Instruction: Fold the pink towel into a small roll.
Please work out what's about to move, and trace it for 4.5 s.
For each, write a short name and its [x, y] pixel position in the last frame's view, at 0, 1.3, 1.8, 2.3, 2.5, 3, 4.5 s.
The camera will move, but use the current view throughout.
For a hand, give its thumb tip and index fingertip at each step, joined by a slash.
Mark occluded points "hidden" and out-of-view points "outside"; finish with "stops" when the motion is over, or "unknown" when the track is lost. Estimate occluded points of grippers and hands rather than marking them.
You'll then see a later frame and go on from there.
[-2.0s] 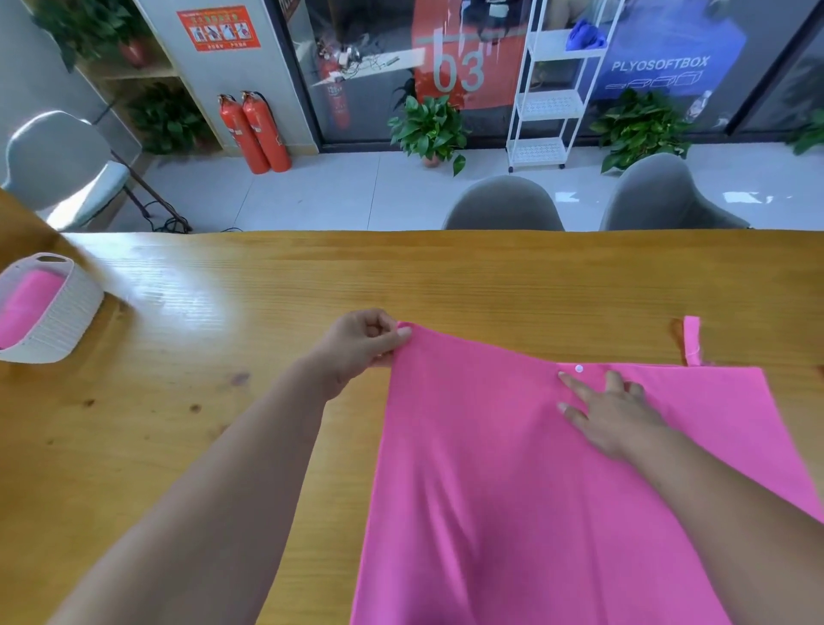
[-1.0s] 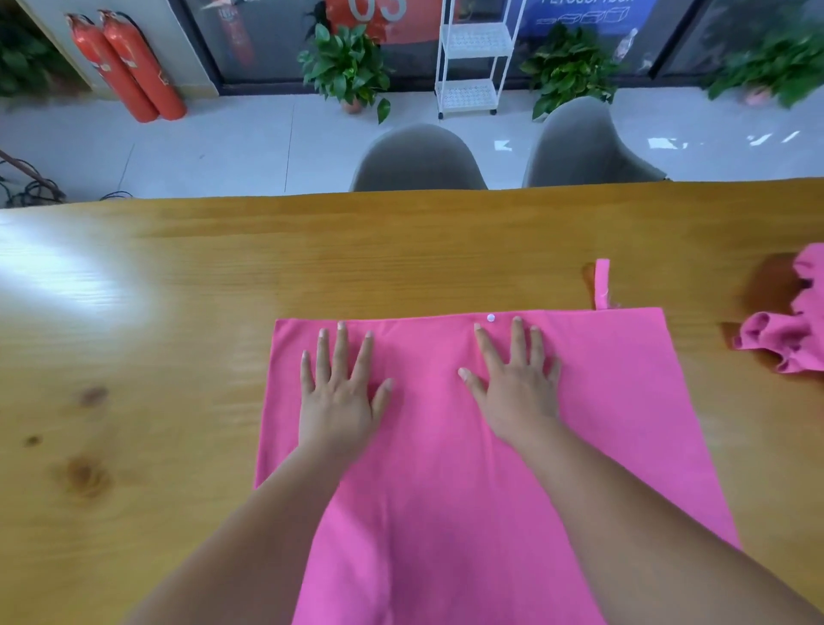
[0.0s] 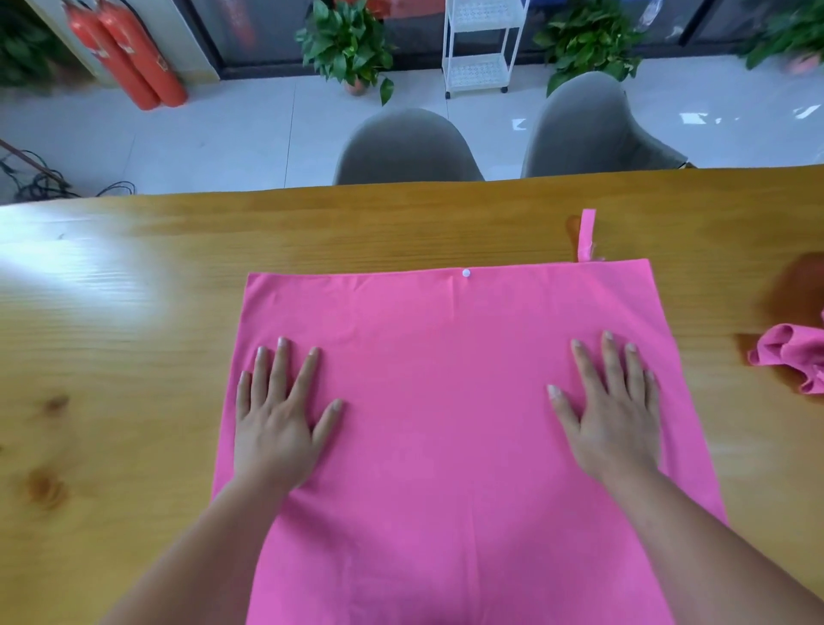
pink towel: [463, 483] [471, 402] [480, 432] [498, 470] [493, 471] [499, 548] [466, 491]
left hand: [336, 401]/[309, 353] [352, 426]/[323, 376] [422, 503]/[402, 445] [441, 559]/[417, 493] [399, 606]/[377, 535] outside/[389, 611] [236, 547]/[220, 480]
right hand: [558, 387]/[583, 347] [532, 405]/[555, 360] [472, 491]/[486, 430] [491, 543]/[510, 474] [537, 599]/[543, 528] outside/[575, 608] [348, 534]/[365, 463]

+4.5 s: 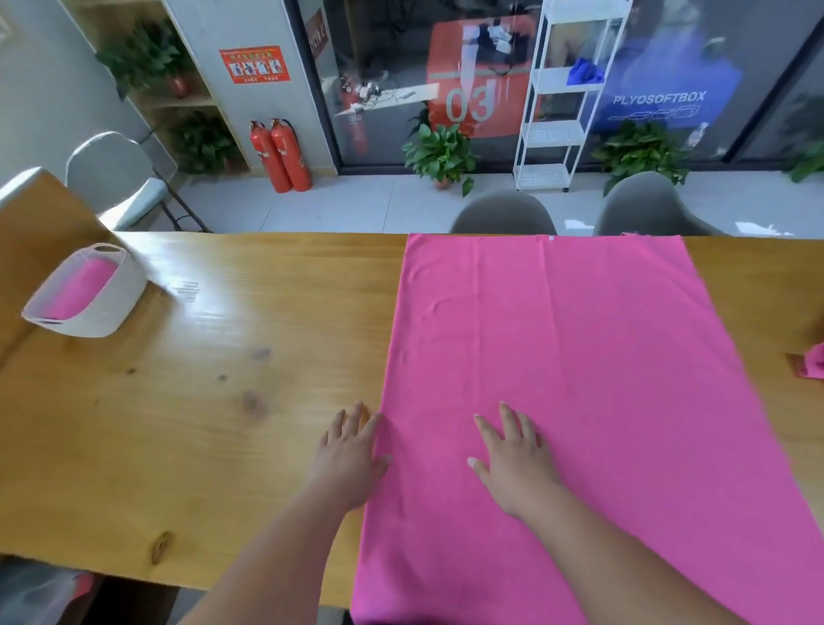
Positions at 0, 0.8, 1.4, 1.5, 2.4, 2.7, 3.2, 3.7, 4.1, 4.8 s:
pink towel: [573, 399] [504, 397] [507, 395] [506, 396] [479, 410] [506, 432] [599, 429] [681, 434] [649, 428] [611, 430]
left hand: [387, 453]/[377, 407] [353, 398]/[359, 359] [400, 350]/[401, 327] [405, 347]/[405, 328] [387, 325]/[395, 308] [441, 303]/[445, 284] [589, 310]/[586, 294] [706, 334]/[676, 308] [630, 473]/[635, 441] [583, 553]/[593, 519]
right hand: [471, 451]/[483, 406] [355, 466]/[381, 422] [379, 474]/[387, 442] [375, 463]/[389, 436] [343, 444]/[393, 420] [425, 433]/[472, 416] [629, 465]/[641, 443] [772, 486]/[759, 462] [733, 534]/[736, 507] [673, 614]/[676, 578]

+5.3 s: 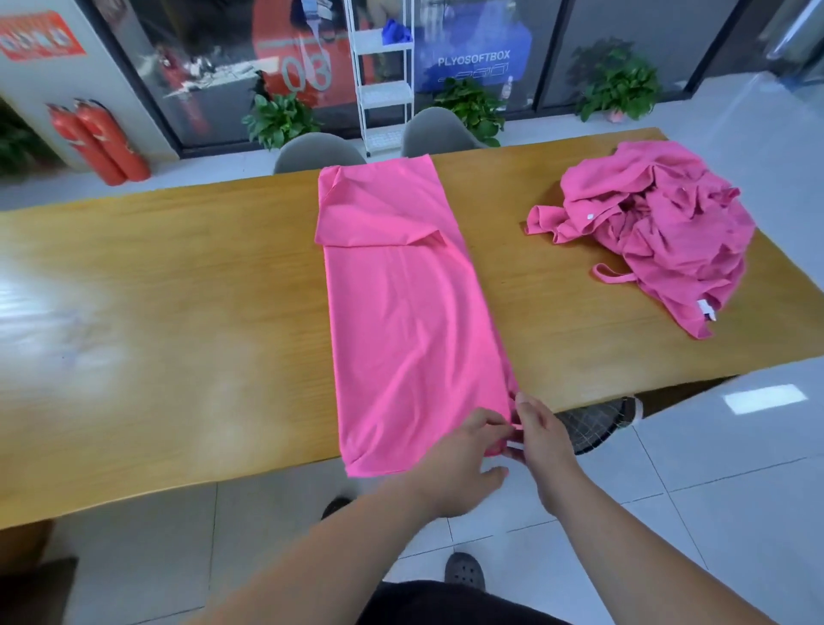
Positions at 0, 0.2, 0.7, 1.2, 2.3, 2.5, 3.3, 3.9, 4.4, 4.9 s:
pink towel: [404, 307] [421, 315] [423, 322] [419, 319] [429, 323] [429, 328] [432, 337] [438, 323] [442, 397] [437, 362]
left hand: [500, 469]/[513, 433] [508, 496]/[524, 454] [348, 478]/[333, 453] [363, 491]/[367, 494] [367, 480]/[359, 482] [371, 482]/[353, 461] [372, 511]/[384, 498] [342, 420]/[332, 394] [367, 612]/[381, 586] [399, 473]/[397, 419]
right hand: [519, 400]/[508, 396] [515, 436]/[512, 433] [527, 407]/[522, 396] [533, 443]/[534, 444] [537, 436]/[548, 421] [544, 438]/[538, 411] [560, 449]/[539, 448] [584, 373]/[582, 349] [582, 552]/[563, 540] [505, 450]/[493, 404]

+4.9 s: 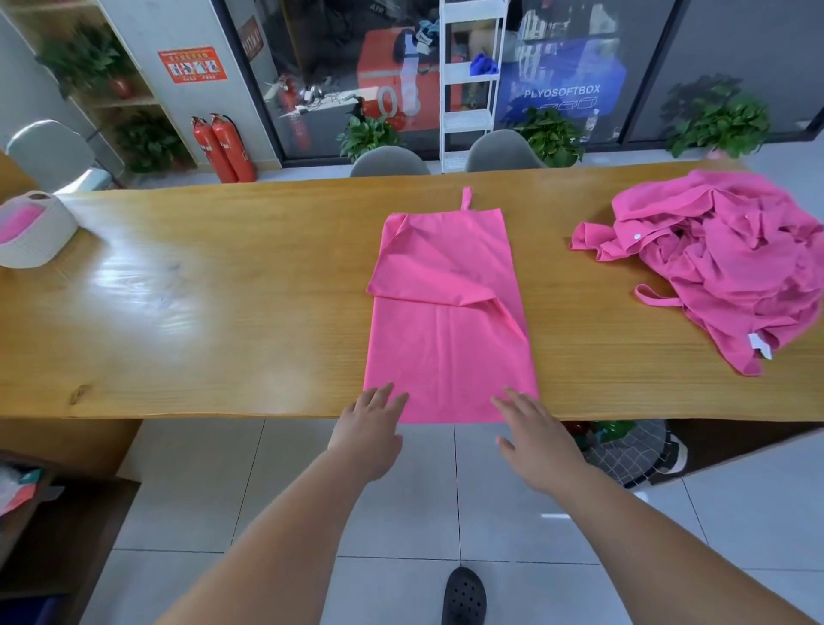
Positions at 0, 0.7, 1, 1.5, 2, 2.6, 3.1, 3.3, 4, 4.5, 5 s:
pink towel: [448, 341] [449, 350] [444, 329] [438, 317] [448, 321] [447, 303] [449, 307] [449, 290] [451, 291] [448, 293] [446, 286]
left hand: [396, 433]/[403, 387] [404, 408]/[405, 387] [391, 366]/[392, 335] [380, 310]/[367, 278] [416, 291]/[412, 268] [412, 260]/[399, 241] [393, 243]/[387, 242] [395, 223]/[389, 229] [385, 220]/[384, 221] [441, 280]/[431, 257] [434, 276]/[423, 251]
right hand: [499, 434]/[496, 391] [487, 423]/[492, 418] [442, 375]/[439, 353] [438, 341]/[427, 328] [510, 262]/[504, 256] [510, 251]/[505, 237] [496, 243]/[503, 242] [498, 231]/[503, 227] [503, 216]/[510, 215] [458, 276]/[461, 262] [453, 272]/[459, 249]

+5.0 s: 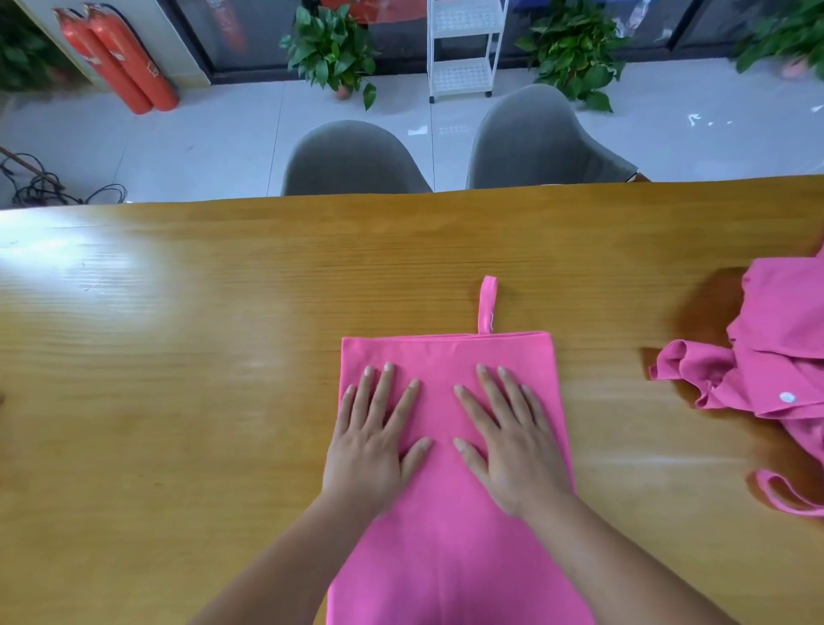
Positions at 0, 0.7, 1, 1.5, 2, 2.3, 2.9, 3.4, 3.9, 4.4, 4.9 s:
pink towel: [449, 500] [449, 537] [454, 488] [454, 476] [452, 452] [453, 416] [455, 412] [453, 433] [454, 461] [459, 505] [455, 538]
left hand: [426, 436]/[407, 380] [413, 528]/[390, 464] [413, 445]/[390, 386] [411, 487]/[392, 424] [412, 526]/[393, 459] [414, 418]/[392, 365] [414, 422]/[395, 369] [441, 566]/[418, 495] outside/[393, 550] outside/[374, 593] outside/[379, 617]
right hand: [460, 434]/[468, 381] [480, 520]/[498, 457] [481, 430]/[497, 379] [489, 479]/[506, 422] [496, 520]/[515, 461] [475, 415]/[495, 367] [478, 426]/[498, 379] [457, 555]/[475, 490] outside/[523, 559] outside/[522, 598] outside

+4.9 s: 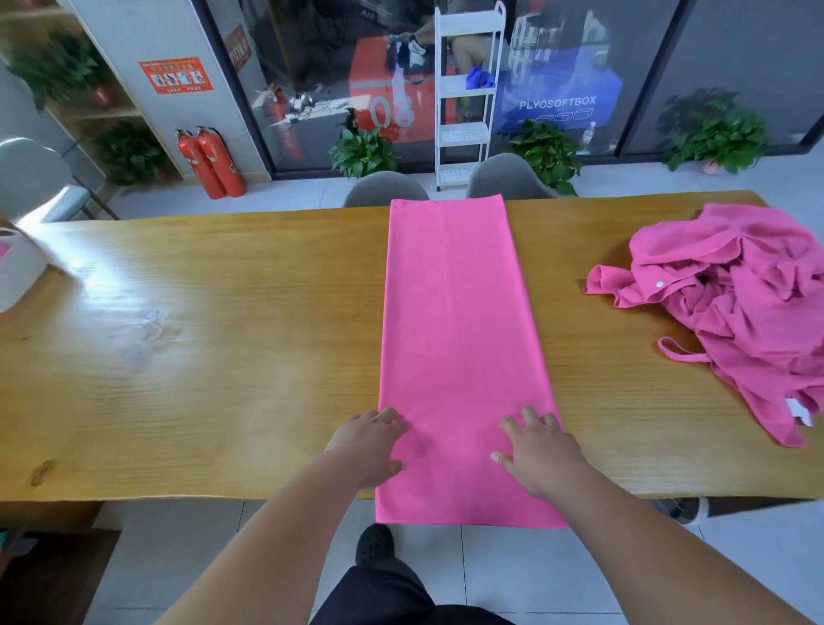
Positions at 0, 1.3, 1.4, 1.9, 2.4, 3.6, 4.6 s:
pink towel: [458, 348] [441, 316] [443, 318] [416, 330] [425, 315] [466, 326] [484, 363]
left hand: [403, 458]/[409, 414] [382, 289]/[387, 273] [383, 285]/[390, 271] [361, 297]/[369, 290] [379, 270]/[393, 263] [438, 411]/[455, 383] [464, 522]/[446, 493]
right hand: [492, 450]/[505, 421] [382, 378]/[390, 348] [381, 379]/[394, 351] [343, 370]/[360, 356] [392, 342]/[404, 329] [502, 435]/[504, 393] [536, 484]/[531, 470]

